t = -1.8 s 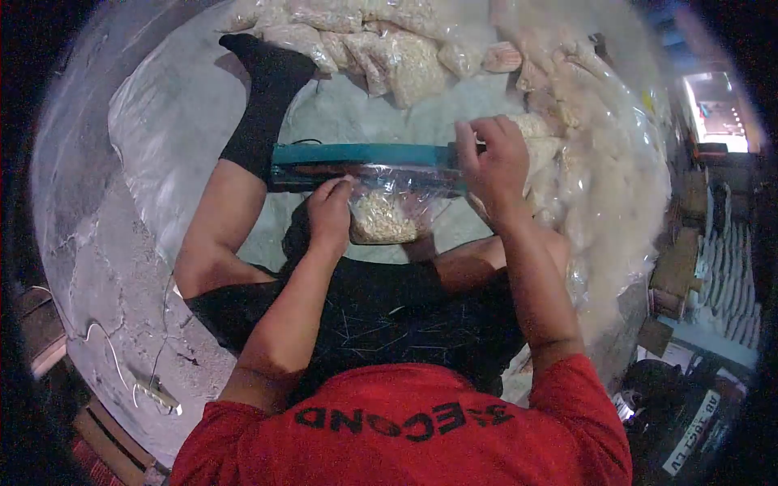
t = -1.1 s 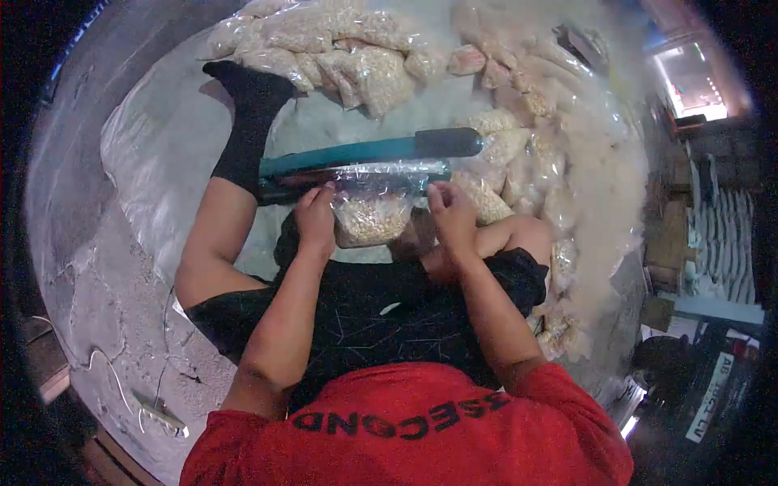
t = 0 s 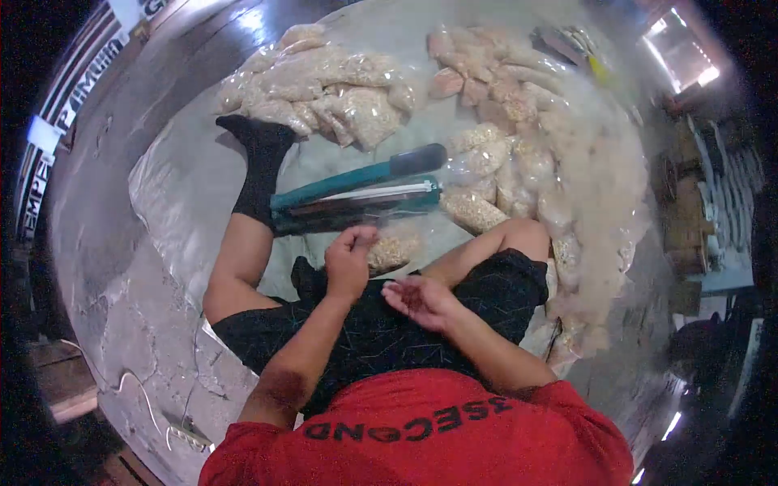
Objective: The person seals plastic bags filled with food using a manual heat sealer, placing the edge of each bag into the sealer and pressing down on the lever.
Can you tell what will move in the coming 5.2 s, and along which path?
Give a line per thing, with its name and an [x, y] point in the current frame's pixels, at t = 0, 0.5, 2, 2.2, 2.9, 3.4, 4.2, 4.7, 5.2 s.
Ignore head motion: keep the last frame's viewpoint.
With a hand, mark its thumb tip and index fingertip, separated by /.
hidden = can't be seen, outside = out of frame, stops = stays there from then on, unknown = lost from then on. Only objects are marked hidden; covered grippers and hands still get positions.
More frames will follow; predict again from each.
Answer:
wide clear bag of soybeans: [391, 247] [474, 287] hidden hidden hidden hidden hidden hidden hidden
long narrow bag of soybeans: [472, 210] [472, 210] [458, 200] [457, 208] [453, 266] [408, 322] [420, 308] [388, 289] [385, 271]
left hand: [370, 231]/[373, 235] [402, 251]/[454, 263] [351, 202]/[352, 202] [423, 281]/[424, 276] [458, 271]/[445, 237] [407, 321]/[397, 318] [394, 288]/[388, 281] [362, 236]/[365, 239] [359, 201]/[361, 207]
right hand: [403, 275]/[394, 275] [503, 295]/[489, 269] [471, 199]/[473, 195] [453, 185]/[455, 181] [482, 257]/[486, 245] [435, 313]/[430, 303] [436, 281]/[432, 269] [413, 212]/[405, 220] [401, 196]/[395, 205]

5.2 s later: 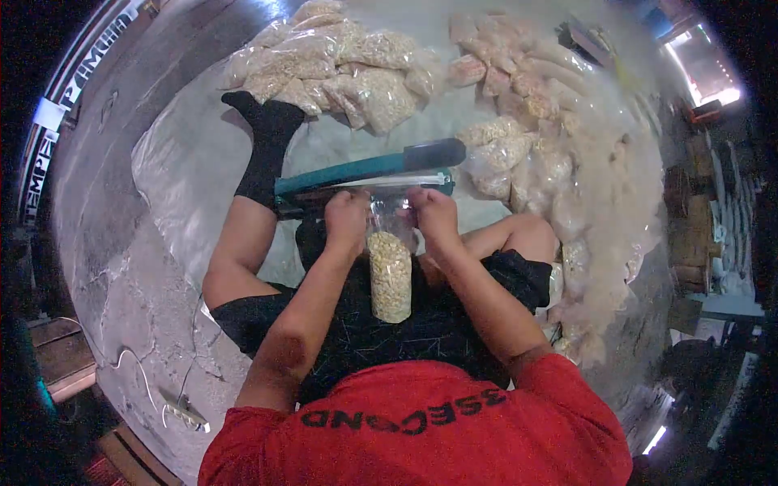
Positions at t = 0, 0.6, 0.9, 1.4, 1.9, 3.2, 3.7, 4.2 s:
right hand: [412, 190]/[406, 197] [405, 187]/[401, 197] [406, 187]/[404, 199] [448, 149]/[460, 133] [432, 173]/[438, 157] [430, 174]/[436, 160] [429, 156]/[435, 138] [406, 198]/[410, 204]

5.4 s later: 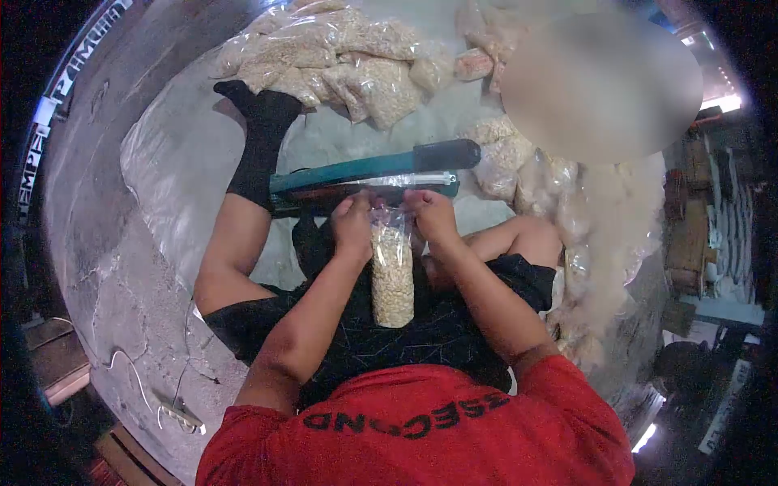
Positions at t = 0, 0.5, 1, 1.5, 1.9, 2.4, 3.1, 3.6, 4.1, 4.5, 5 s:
right hand: [406, 192]/[406, 204] [407, 194]/[406, 206] [437, 155]/[457, 134] [429, 139]/[435, 139] [432, 139]/[437, 139] [431, 142]/[439, 139] [430, 141]/[439, 140] [431, 144]/[440, 141] [431, 124]/[445, 130] [477, 165]/[474, 169] [411, 201]/[430, 178]

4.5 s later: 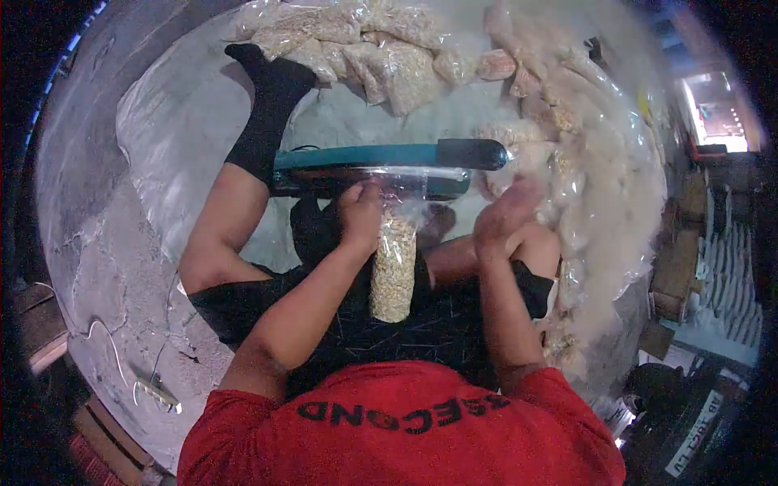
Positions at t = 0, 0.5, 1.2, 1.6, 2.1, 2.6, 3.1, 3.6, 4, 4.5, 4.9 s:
long narrow bag of soybeans: [394, 258] [396, 257] [334, 324] [156, 174] [193, 141] stops
wide clear bag of soybeans: [520, 158] [520, 158] [520, 158] [520, 158] [538, 163] [532, 298] [395, 312] [419, 284] [403, 247] [399, 243] [396, 233]
left hand: [375, 180]/[386, 186] [379, 186]/[388, 191] [287, 266]/[333, 267] [141, 177]/[134, 163] [283, 217]/[272, 207] [453, 306]/[448, 272] [384, 300]/[353, 257] [366, 260]/[352, 253] [360, 227]/[354, 229] [350, 201]/[350, 201] [344, 193]/[349, 196]
right hand: [499, 169]/[493, 171] [425, 195]/[447, 174] [342, 366]/[348, 352] [489, 236]/[497, 228] [506, 187]/[513, 184] [551, 263]/[562, 263] [429, 298]/[427, 291] [456, 262]/[465, 256] [441, 232]/[447, 234] [443, 215]/[442, 208] [452, 200]/[448, 197]

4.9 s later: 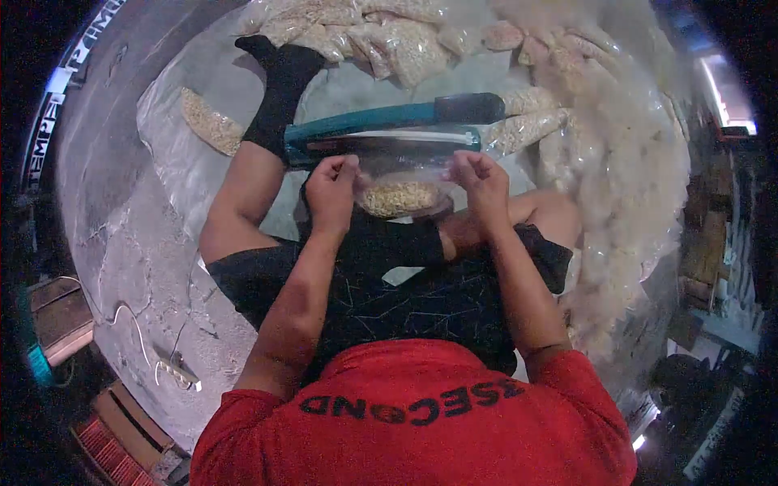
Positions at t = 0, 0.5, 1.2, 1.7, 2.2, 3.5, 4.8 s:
right hand: [458, 159]/[454, 157] [452, 152]/[444, 155] [453, 163]/[448, 161] [453, 149]/[449, 153] stops

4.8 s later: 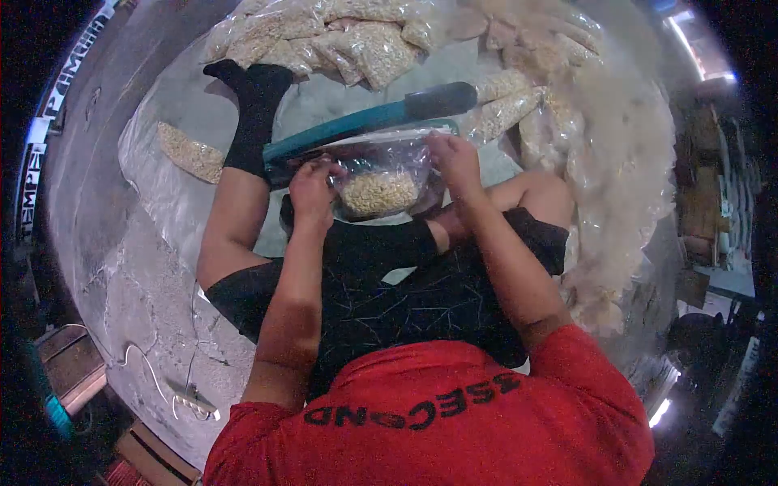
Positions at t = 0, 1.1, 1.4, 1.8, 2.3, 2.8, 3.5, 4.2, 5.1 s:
teal heat sealer: [363, 137] [363, 137] [363, 137] [349, 141] [338, 144] [341, 142] [343, 143] [345, 147] [356, 139]
right hand: [430, 138]/[428, 147] [428, 138]/[429, 150] [429, 140]/[431, 152] [435, 71]/[447, 59] [418, 105]/[425, 106] [422, 108]/[427, 103] [430, 108]/[438, 109] [426, 112]/[434, 118] [464, 126]/[474, 123]

